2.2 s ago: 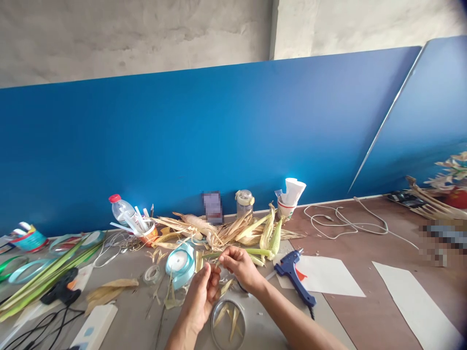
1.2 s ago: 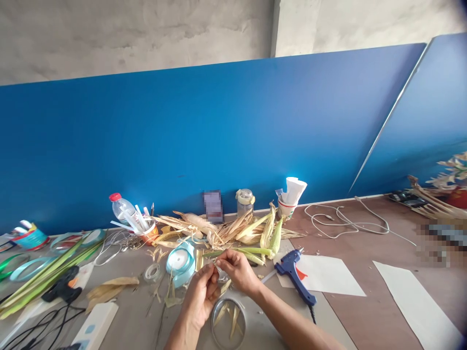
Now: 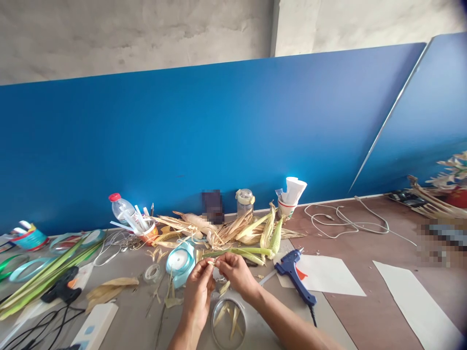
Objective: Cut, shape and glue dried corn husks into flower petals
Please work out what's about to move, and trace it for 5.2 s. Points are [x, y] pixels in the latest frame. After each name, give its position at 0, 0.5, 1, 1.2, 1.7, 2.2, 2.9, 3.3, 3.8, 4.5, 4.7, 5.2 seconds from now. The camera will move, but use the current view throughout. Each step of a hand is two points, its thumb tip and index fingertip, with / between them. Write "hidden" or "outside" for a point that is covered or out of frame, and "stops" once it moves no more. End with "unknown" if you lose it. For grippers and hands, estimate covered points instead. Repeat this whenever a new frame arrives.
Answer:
left hand: [214, 263]/[212, 261] [212, 264]/[214, 268] [211, 264]/[214, 268] [210, 263]/[212, 267] [221, 270]/[220, 275] [224, 274]/[225, 276] [222, 270]/[223, 276] [220, 267]/[220, 273] [220, 268]/[220, 270] [211, 264]/[208, 267] [209, 264]/[206, 264] [208, 263]/[206, 266]
right hand: [215, 260]/[217, 268] [225, 234]/[219, 226] [224, 219]/[219, 210] [223, 223]/[218, 215] [218, 270]/[211, 270] [218, 267]/[220, 270] [224, 258]/[222, 260] [221, 266]/[215, 260] [221, 266]/[219, 272] unknown

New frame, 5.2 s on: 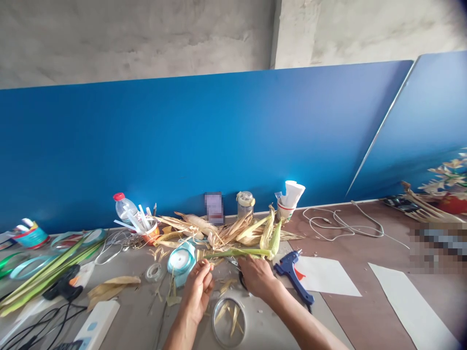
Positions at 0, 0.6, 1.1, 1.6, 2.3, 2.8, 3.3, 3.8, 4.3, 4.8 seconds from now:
black-handled scissors: [240, 274] [251, 268] [222, 275] [217, 275] [216, 275] [228, 260] [237, 278] stops
thin wire stem: [212, 262] [209, 260] [205, 259] [206, 261] [206, 262] [214, 262] [219, 264] [223, 260] stops
left hand: [210, 261]/[208, 264] [209, 263]/[205, 263] [204, 261]/[202, 262] [208, 261]/[203, 264] [210, 261]/[206, 265] [212, 262]/[208, 264] [223, 267]/[215, 257] [219, 266]/[217, 258] [220, 266]/[221, 263] [221, 266]/[225, 266]
right hand: [249, 275]/[243, 269] [260, 275]/[251, 269] [225, 285]/[219, 274] [223, 284]/[219, 282] [221, 286]/[220, 286] [229, 269]/[228, 266] [235, 260]/[228, 261] [231, 259]/[229, 264] [228, 257]/[227, 262] [226, 257]/[226, 263]

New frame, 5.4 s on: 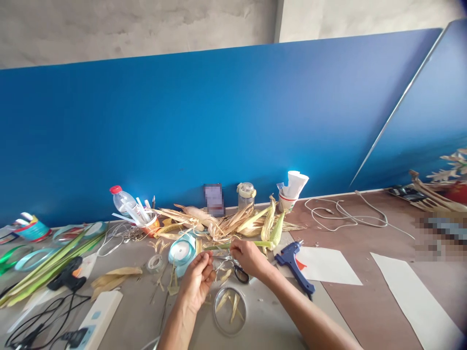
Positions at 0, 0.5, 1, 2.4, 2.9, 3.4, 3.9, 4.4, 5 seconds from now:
dried corn husk petal: [225, 276] [225, 276] [225, 274] [230, 262] [225, 259] [218, 252] [217, 253] [210, 250] [203, 249]
thin wire stem: [217, 256] [217, 255] [216, 256] [224, 266] [222, 262] hidden hidden hidden hidden
left hand: [210, 253]/[213, 253] [210, 254]/[212, 254] [211, 254]/[213, 254] [228, 270]/[224, 273] [223, 261]/[221, 265] [216, 258]/[215, 260] [216, 259]/[215, 259] [212, 257]/[209, 257] [205, 254]/[207, 254]
right hand: [236, 251]/[232, 256] [233, 258]/[232, 264] [228, 265]/[224, 269] [235, 266]/[223, 250] [227, 257]/[230, 263] [239, 250]/[237, 257] [237, 259]/[237, 262] [237, 239]/[241, 245] [218, 255]/[227, 262]

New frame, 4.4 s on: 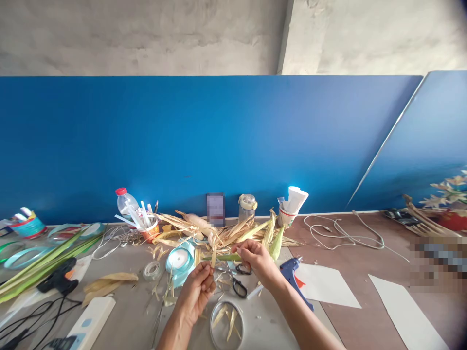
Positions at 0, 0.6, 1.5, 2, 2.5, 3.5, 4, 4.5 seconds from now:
dried corn husk petal: [213, 259] [208, 256] [216, 261] [216, 262] [217, 268] [218, 265] [214, 262] [215, 263]
left hand: [213, 266]/[210, 267] [207, 262]/[208, 263] [212, 264]/[215, 269] [212, 263]/[216, 270] [216, 265]/[218, 272] [216, 269]/[216, 274] [211, 267]/[210, 270] [213, 268]/[212, 269]
right hand: [239, 250]/[243, 256] [219, 264]/[228, 272] [221, 262]/[223, 263] [224, 260]/[225, 262] [223, 265]/[219, 269] [227, 263]/[221, 267] [219, 263]/[221, 261] [221, 263]/[216, 259]

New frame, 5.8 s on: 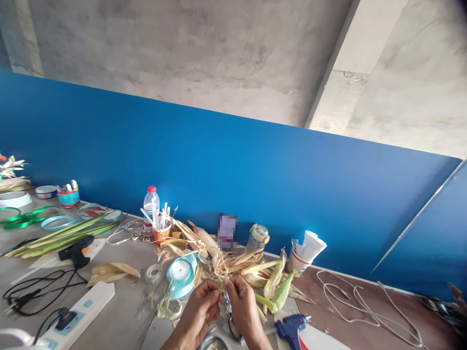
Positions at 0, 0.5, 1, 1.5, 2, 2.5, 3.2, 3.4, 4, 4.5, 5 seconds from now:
blue hot glue gun: [293, 329] [293, 329] [293, 329] [293, 329] [293, 329] [293, 329] [292, 333] [293, 333] [253, 304] [244, 307] [244, 306]
dried corn husk petal: [223, 285] [222, 284] [221, 286] [221, 284] [216, 277] stops
left hand: [221, 288]/[218, 293] [220, 286]/[217, 291] [221, 291]/[220, 297] [218, 288]/[217, 292] [215, 287]/[214, 286] stops
right hand: [226, 278]/[228, 293] [228, 279]/[227, 293] [224, 283]/[226, 295] [231, 278]/[234, 291] [227, 304]/[226, 315] [271, 296]/[270, 306] outside/[301, 325] outside/[301, 342] [252, 319]/[240, 311] [236, 322]/[234, 320] [235, 321]/[234, 322]

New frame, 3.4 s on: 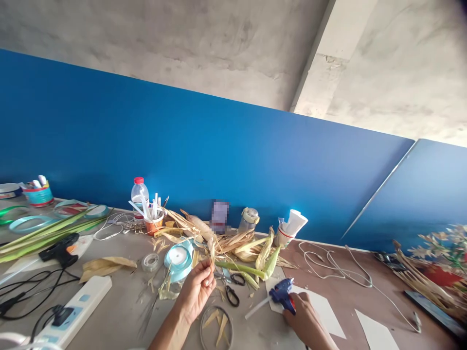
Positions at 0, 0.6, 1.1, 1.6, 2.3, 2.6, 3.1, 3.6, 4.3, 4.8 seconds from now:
blue hot glue gun: [282, 294] [254, 273] [244, 276] stops
right hand: [289, 309]/[287, 300] [249, 288]/[237, 284] [235, 293]/[233, 291] [233, 292]/[232, 293] [233, 293]/[233, 294] [233, 292]/[233, 296] stops

